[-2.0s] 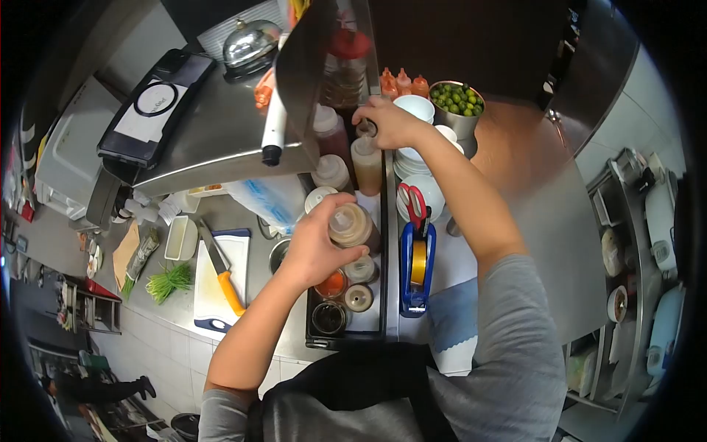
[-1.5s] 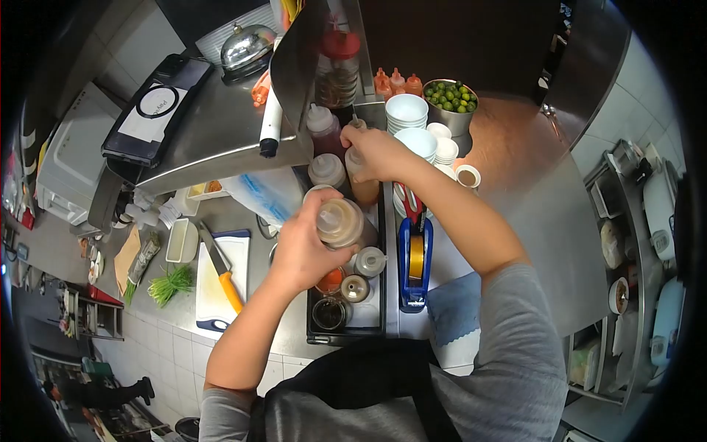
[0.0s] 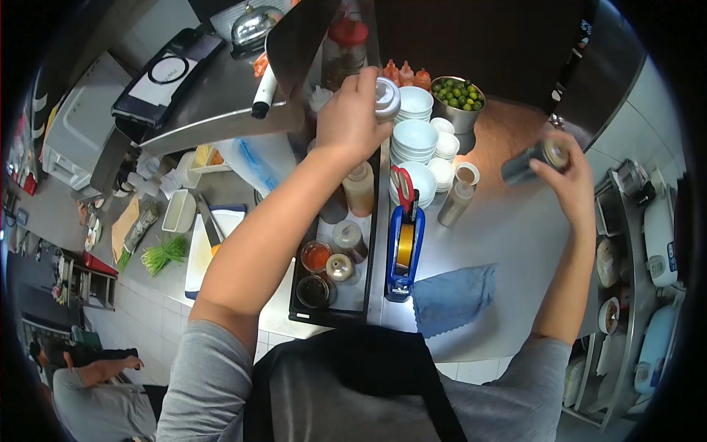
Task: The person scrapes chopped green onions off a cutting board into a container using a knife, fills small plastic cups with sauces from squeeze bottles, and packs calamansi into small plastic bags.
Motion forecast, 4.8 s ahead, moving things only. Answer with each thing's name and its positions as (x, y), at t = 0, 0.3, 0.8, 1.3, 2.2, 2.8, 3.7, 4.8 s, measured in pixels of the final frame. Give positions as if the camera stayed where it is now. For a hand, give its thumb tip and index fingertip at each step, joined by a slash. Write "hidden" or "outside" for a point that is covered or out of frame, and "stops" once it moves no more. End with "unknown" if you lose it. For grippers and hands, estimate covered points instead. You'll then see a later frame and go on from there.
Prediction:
large squeeze bottle of brown sauce: (381, 102) (369, 109) (354, 123) (323, 143) stops
dark sauce squeeze bottle with tan cap: (535, 161) (519, 211) (440, 219) (364, 205) (353, 199) (335, 237) (346, 233) (337, 257)
small dark bottle with tan cap: (339, 267) (339, 267) (339, 267) (343, 267) (358, 276) stops
small squeeze bottle with clear cap: (350, 240) (350, 240) (350, 240) (350, 240) (316, 204) (311, 219) stops
slim squeeze bottle of light brown sauce: (455, 203) (455, 203) (455, 203) (455, 203) (455, 203) (455, 203) (470, 194) (368, 205)
left hand: (386, 121)/(375, 76) (373, 122)/(355, 88) (365, 141)/(345, 103) (343, 286)/(328, 256) (320, 226)/(309, 188) (312, 235)/(303, 200) (346, 247)/(354, 215) (320, 298)/(314, 260)
right hand: (537, 163)/(547, 138) (527, 220)/(538, 180) (448, 232)/(459, 189) (378, 216)/(378, 172) (366, 210)/(366, 167) (338, 251)/(331, 218) (455, 199)/(469, 172) (369, 249)/(348, 214)

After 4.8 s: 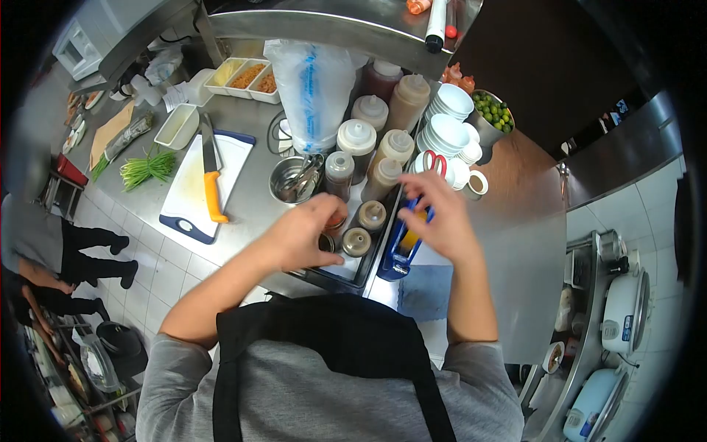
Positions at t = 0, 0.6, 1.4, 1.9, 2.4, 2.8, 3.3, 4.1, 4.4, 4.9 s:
small white sauce cup: hidden hidden hidden hidden hidden hidden hidden (462, 170) (485, 175) (478, 189)
left hand: (337, 256)/(345, 214) (355, 268)/(352, 227) (205, 221)/(188, 214) unknown
right hand: (404, 220)/(399, 180) (376, 233)/(373, 188) (499, 191)/(478, 189) (499, 186)/(483, 187) (480, 197)/(479, 197) (490, 201)/(479, 199) (498, 183)/(482, 176) (463, 178)/(468, 178) (489, 183)/(494, 183) (482, 199)/(483, 200)

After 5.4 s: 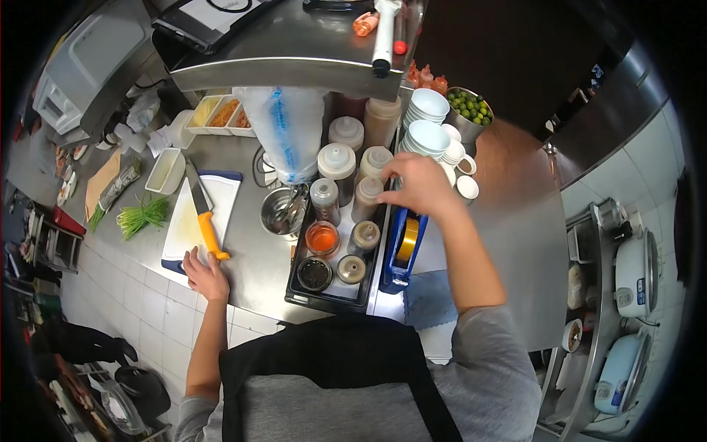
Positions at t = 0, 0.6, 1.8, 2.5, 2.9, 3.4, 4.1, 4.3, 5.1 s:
slim squeeze bottle of light brown sauce: (366, 198) (471, 163) (481, 204) (486, 214) (482, 174) (367, 199) (361, 207) stops
banded bunch of green onions: (143, 215) (143, 215) (143, 215) (143, 215) (143, 215) (143, 215) (143, 215) (143, 217) (112, 199)
left hand: (209, 254)/(193, 249) (210, 254)/(193, 249) (210, 254)/(194, 248) (210, 254)/(194, 248) (211, 254)/(194, 249) (210, 257)/(191, 252) (136, 235)/(132, 210) (144, 223)/(148, 202) (99, 211)/(104, 191)
right hand: (382, 194)/(391, 176) (484, 159)/(492, 143) (482, 216)/(490, 202) (480, 213)/(488, 202) (484, 171)/(493, 147) (371, 214)/(370, 173) (378, 285)/(386, 282) (195, 288)/(194, 267) (205, 238)/(210, 217)

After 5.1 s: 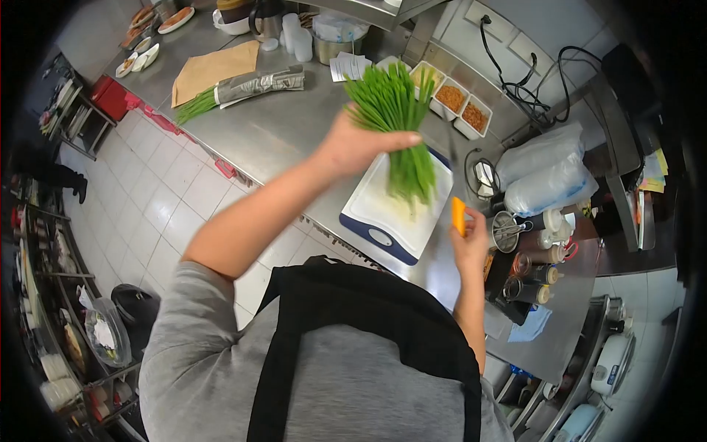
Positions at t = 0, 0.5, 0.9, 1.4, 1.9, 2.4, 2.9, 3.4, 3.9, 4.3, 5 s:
banded bunch of green onions: (400, 127) (376, 203) (371, 203) (371, 203) (371, 203) (385, 198) (359, 178) (371, 168) (368, 172) (368, 158) (364, 158)
chef's knife with yellow handle: (456, 188) (457, 200) (452, 198) (456, 209) (453, 222) (454, 223) (439, 210) (433, 207) (433, 209) stops
left hand: (418, 142)/(410, 112) (354, 220)/(334, 188) (332, 175)/(333, 169) (339, 167)/(339, 162) (357, 109)/(358, 98) (361, 212)/(371, 179) (369, 200)/(392, 152) (389, 176)/(403, 153) (395, 186)/(406, 154) (395, 171)/(406, 152) (362, 176)/(400, 147)
right hand: (452, 227)/(466, 210) (452, 239)/(460, 225) (447, 234)/(454, 223) (442, 242)/(453, 234) (435, 253)/(447, 247) (436, 250)/(449, 247) (427, 250)/(440, 240) (426, 246)/(439, 227) (422, 245)/(436, 227) stops

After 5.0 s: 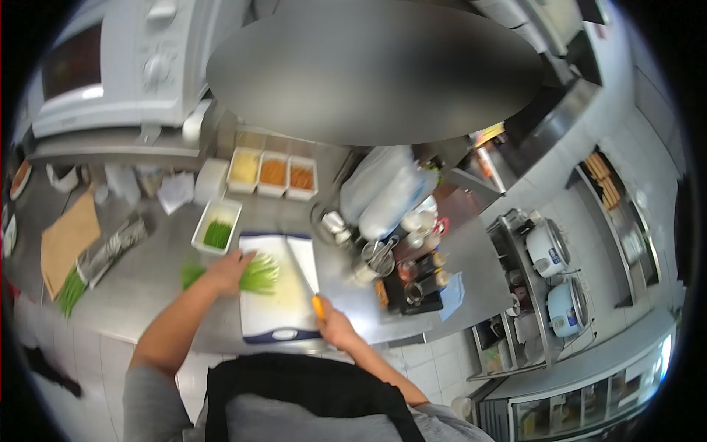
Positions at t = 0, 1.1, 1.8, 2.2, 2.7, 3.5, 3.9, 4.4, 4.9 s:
banded bunch of green onions: (230, 275) (235, 283) (231, 290) stops
white printed order ticket: hidden (475, 56) (378, 45) (310, 69) (254, 19) outside (44, 261) (69, 362) (79, 382)
white printed order ticket: hidden hidden hidden hidden (291, 96) (272, 76) hidden outside outside
left hand: (238, 296)/(253, 252) (239, 318)/(238, 292) (275, 50)/(309, 58) (235, 11)/(312, 42) (264, 4)/(270, 17) outside (51, 283)/(43, 258) (71, 368)/(64, 358) (78, 386)/(72, 375)
right hand: (318, 320)/(322, 295) (483, 57)/(495, 54) (408, 54)/(392, 15) (365, 78)/(330, 30) (347, 100)/(311, 56) (310, 90)/(297, 37) unknown

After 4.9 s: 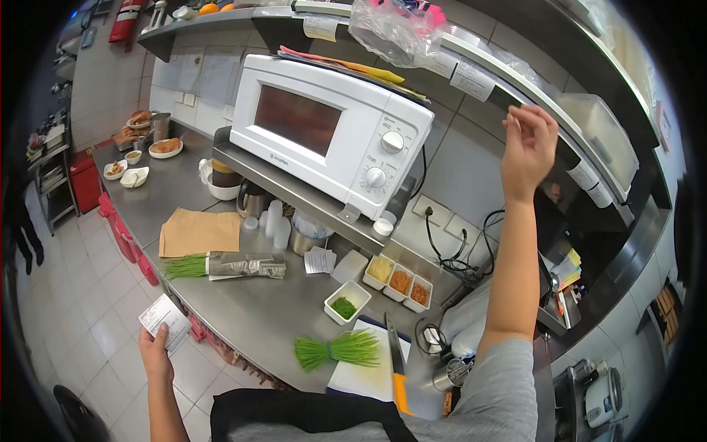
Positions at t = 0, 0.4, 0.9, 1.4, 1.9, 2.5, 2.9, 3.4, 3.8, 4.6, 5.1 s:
white printed order ticket: (165, 322) (191, 347) (243, 346) (191, 353) (51, 364) hidden hidden hidden hidden hidden hidden
left hand: (162, 323)/(160, 313) (185, 348)/(172, 326) (244, 363)/(229, 326) (159, 356)/(176, 332) unknown
right hand: (511, 118)/(513, 109) (490, 314)/(499, 309) (542, 356)/(550, 359) (523, 347)/(536, 340) (257, 360)/(244, 354) (91, 255)/(89, 248) (54, 204)/(54, 200) (29, 197)/(29, 194) (37, 187)/(37, 185) unknown

